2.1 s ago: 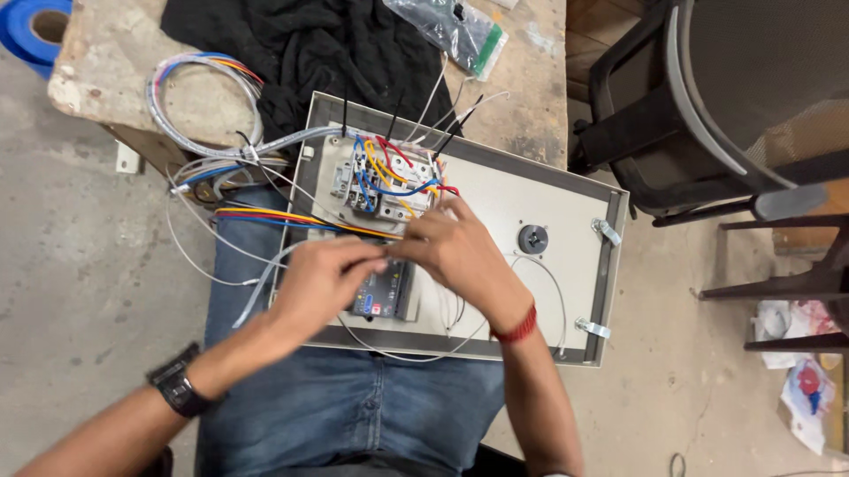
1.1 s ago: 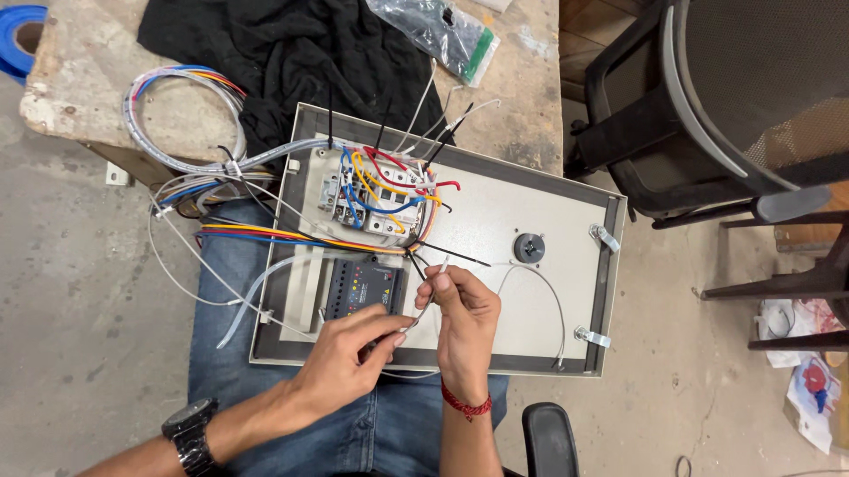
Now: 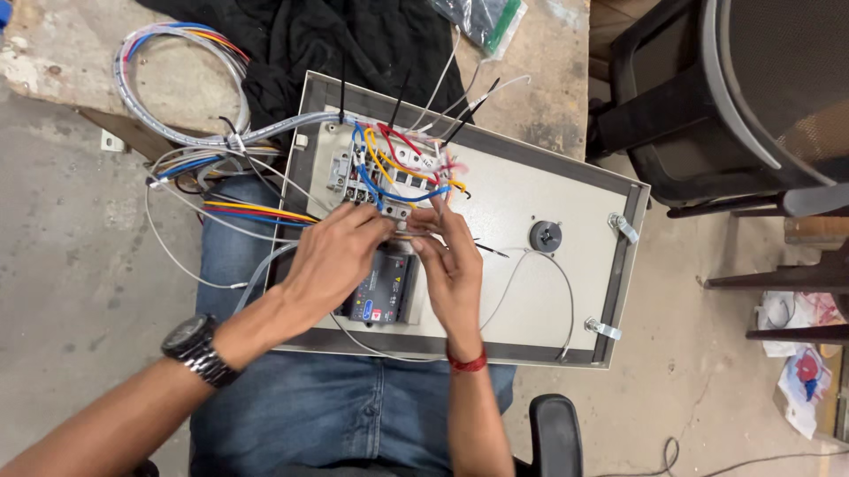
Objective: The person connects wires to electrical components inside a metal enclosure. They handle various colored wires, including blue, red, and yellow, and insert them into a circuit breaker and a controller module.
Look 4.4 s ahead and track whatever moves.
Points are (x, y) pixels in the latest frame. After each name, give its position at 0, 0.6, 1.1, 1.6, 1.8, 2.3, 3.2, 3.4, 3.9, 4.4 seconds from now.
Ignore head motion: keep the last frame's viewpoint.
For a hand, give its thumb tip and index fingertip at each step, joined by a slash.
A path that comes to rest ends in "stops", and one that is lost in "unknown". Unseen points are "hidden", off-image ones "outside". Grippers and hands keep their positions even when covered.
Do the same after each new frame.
red, yellow and blue wire bundle: (305, 220) (306, 209) (301, 205) (302, 205) (303, 207) (305, 199) (315, 199) (321, 200) (318, 201) (311, 202)
thin grey wire: (405, 233) (397, 222) (399, 226) (396, 223) (397, 226) (400, 224) (398, 222) (403, 221) (402, 225) (394, 220)
left hand: (379, 242)/(388, 234) (376, 235)/(380, 225) (359, 240)/(374, 228) (358, 239)/(380, 218) (361, 242)/(381, 219) (363, 239)/(379, 216) (356, 242)/(370, 220) (360, 241)/(377, 213) (361, 245)/(385, 220) (360, 237)/(383, 218)
right hand: (423, 241)/(434, 202) (421, 236)/(413, 219) (421, 230)/(427, 221) (414, 236)/(416, 229) (416, 230)/(419, 226) (422, 229)/(423, 228) (425, 228)/(424, 223) (426, 228)/(424, 220) (416, 232)/(425, 228) (397, 233)/(400, 222)

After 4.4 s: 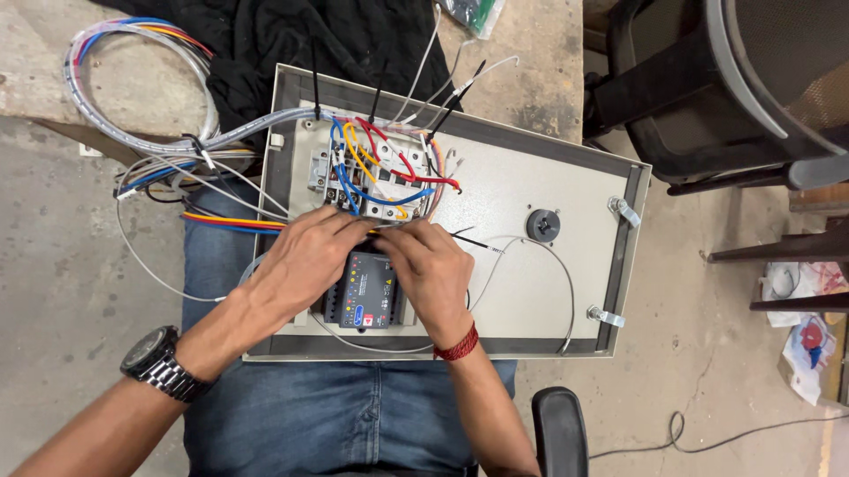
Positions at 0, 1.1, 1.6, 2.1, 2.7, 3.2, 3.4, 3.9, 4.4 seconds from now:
red, yellow and blue wire bundle: (279, 228) (256, 229) (270, 223) stops
thin grey wire: (379, 227) (380, 230) (386, 227) (385, 232) (395, 259) (392, 257) (399, 259) (389, 252) (393, 263)
left hand: (344, 246)/(368, 225) (332, 250)/(358, 228) (344, 249)/(368, 228) (347, 250)/(372, 222) (349, 268)/(380, 248) (372, 298)/(375, 290) (364, 287)/(373, 280) (351, 293)/(359, 286) (364, 299)/(361, 284)
right hand: (383, 241)/(386, 229) (389, 247)/(392, 236) (395, 236)/(399, 228) (387, 239)/(393, 231) (412, 265)/(415, 250) (401, 263)/(394, 257) (405, 270)/(403, 262) (389, 258)/(389, 265) (398, 259)/(396, 244)

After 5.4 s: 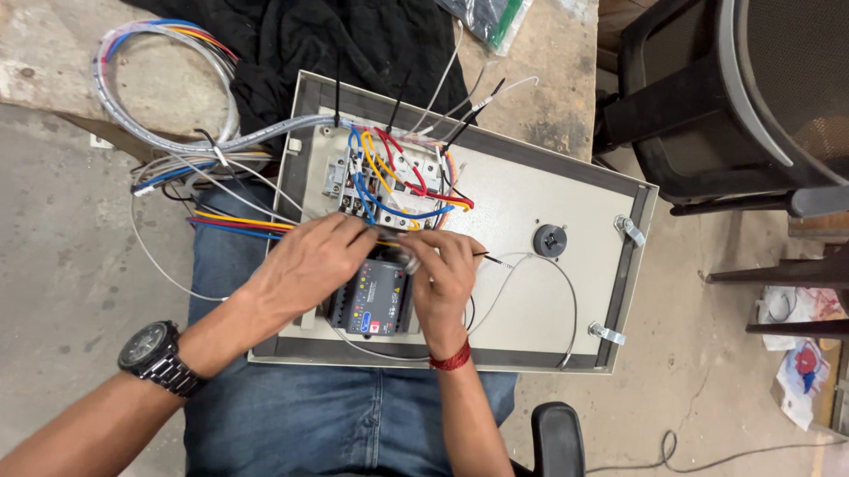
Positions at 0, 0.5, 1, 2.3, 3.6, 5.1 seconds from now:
red, yellow and blue wire bundle: (285, 231) (279, 231) (294, 242) (317, 158) (265, 250) (260, 215)
left hand: (354, 254)/(370, 232) (334, 256)/(361, 229) (345, 251)/(360, 233) (348, 272)/(359, 244) (359, 245)/(360, 241) (355, 248)/(375, 230)
right hand: (411, 245)/(403, 234) (401, 235)/(412, 237) (412, 243)/(401, 223) (413, 247)/(423, 246) (384, 256)/(383, 247) (393, 271)/(401, 250)

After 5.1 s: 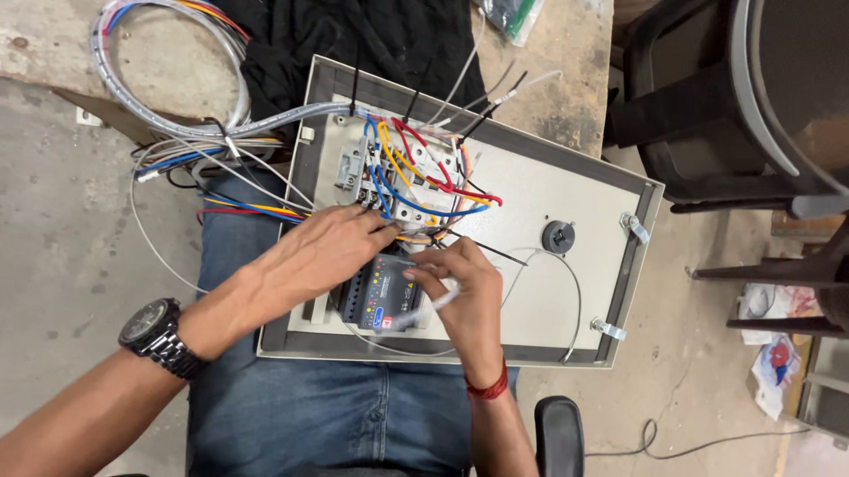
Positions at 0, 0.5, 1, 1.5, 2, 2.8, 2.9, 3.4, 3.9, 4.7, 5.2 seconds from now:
red, yellow and blue wire bundle: (297, 216) (300, 215) (291, 213) (299, 224) (281, 235) (283, 226) (286, 228) (290, 231) (294, 228) stops
translucent spiral cable wrap: (431, 305) (364, 260) (445, 239) (416, 210) (390, 183) (394, 177) (390, 178) (387, 187) (409, 204) (392, 177) (409, 210)
left hand: (368, 248)/(389, 231) (372, 250)/(390, 235) (390, 253)/(399, 236) (395, 240)/(383, 249) (391, 230)/(382, 226) (391, 238)/(382, 228) (390, 238)/(387, 229) (380, 244)/(390, 238) (366, 246)/(389, 233) (373, 246)/(383, 238) (372, 247)/(384, 239)
right hand: (407, 275)/(417, 254) (407, 247)/(410, 254) (444, 219)/(418, 247) (546, 276)/(521, 232) (418, 232)/(432, 233) (424, 240)/(428, 239) (426, 245)/(430, 245) (416, 240)/(424, 235) (422, 250)/(415, 237) (417, 243)/(422, 231) (425, 249)/(433, 239)

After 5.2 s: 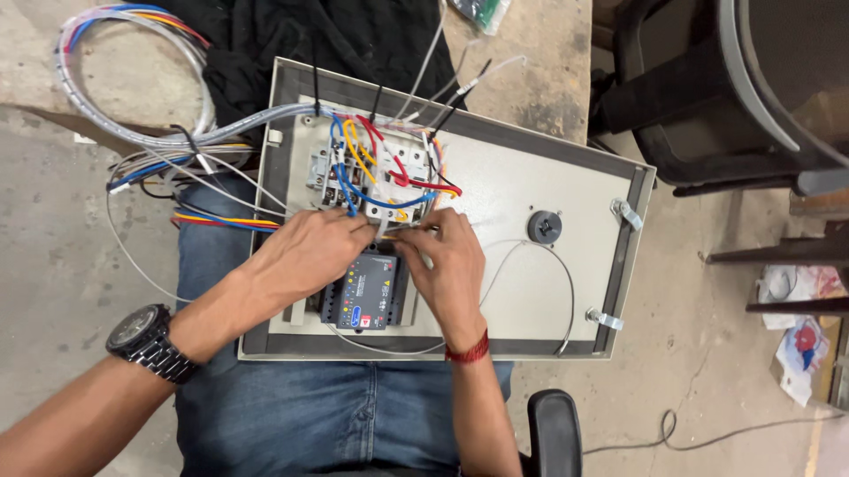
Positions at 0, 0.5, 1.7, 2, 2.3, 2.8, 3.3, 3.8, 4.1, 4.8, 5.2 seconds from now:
translucent spiral cable wrap: (385, 205) (383, 173) (375, 173) (371, 169) (366, 172) (364, 163) (393, 146) (396, 163) (393, 165) (364, 148) (368, 151)
left hand: (350, 244)/(362, 236) (360, 240)/(366, 233) (349, 237)/(369, 231) (349, 237)/(371, 226) (353, 232)/(371, 228) (351, 230)/(366, 225) (358, 236)/(368, 232) (362, 227)/(364, 223) (357, 223)/(363, 223) (341, 235)/(342, 225) (338, 241)/(342, 225)
right hand: (402, 244)/(409, 233) (395, 236)/(400, 230) (396, 235)/(394, 223) (393, 225)/(398, 218) (390, 224)/(398, 223) (370, 227)/(381, 220) (370, 195)/(381, 213) (377, 238)/(377, 229) (377, 228)/(379, 225) (376, 228)/(374, 221) (375, 234)/(376, 232)

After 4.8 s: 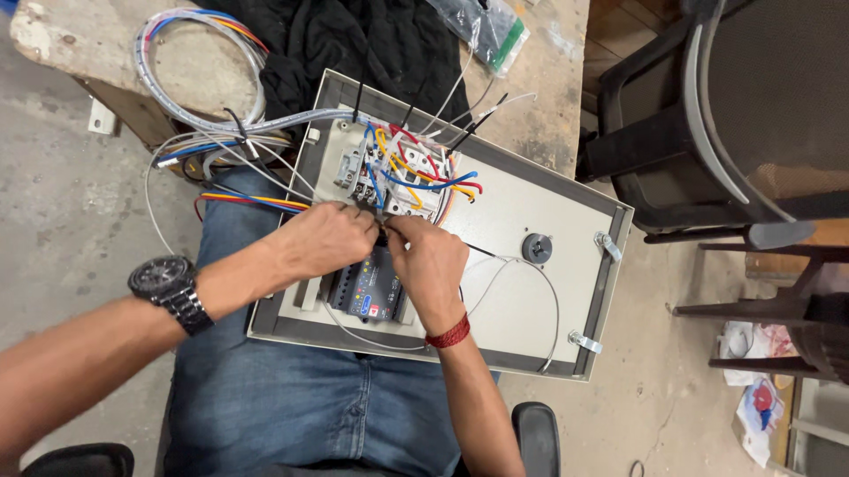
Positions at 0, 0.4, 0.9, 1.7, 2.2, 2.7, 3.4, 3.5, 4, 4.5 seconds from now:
translucent spiral cable wrap: (389, 159) (393, 161) (400, 155) (392, 155) (398, 179) (418, 174) (401, 155) (396, 151) (403, 158) (405, 155)
left hand: (357, 237)/(359, 228) (357, 241)/(361, 227) (360, 239)/(366, 223) (354, 253)/(369, 235) (349, 249)/(368, 230) (350, 253)/(359, 239) (352, 251)/(372, 234) (352, 250)/(370, 233) (359, 243)/(373, 224) (363, 234)/(378, 228)
right hand: (393, 231)/(392, 225) (393, 235)/(394, 234) (403, 234)/(399, 233) (404, 232)/(400, 228) (390, 240)/(398, 228) (401, 247)/(400, 236) (388, 229)/(385, 216) (391, 230)/(391, 213) (393, 240)/(387, 223) (398, 258)/(405, 254)

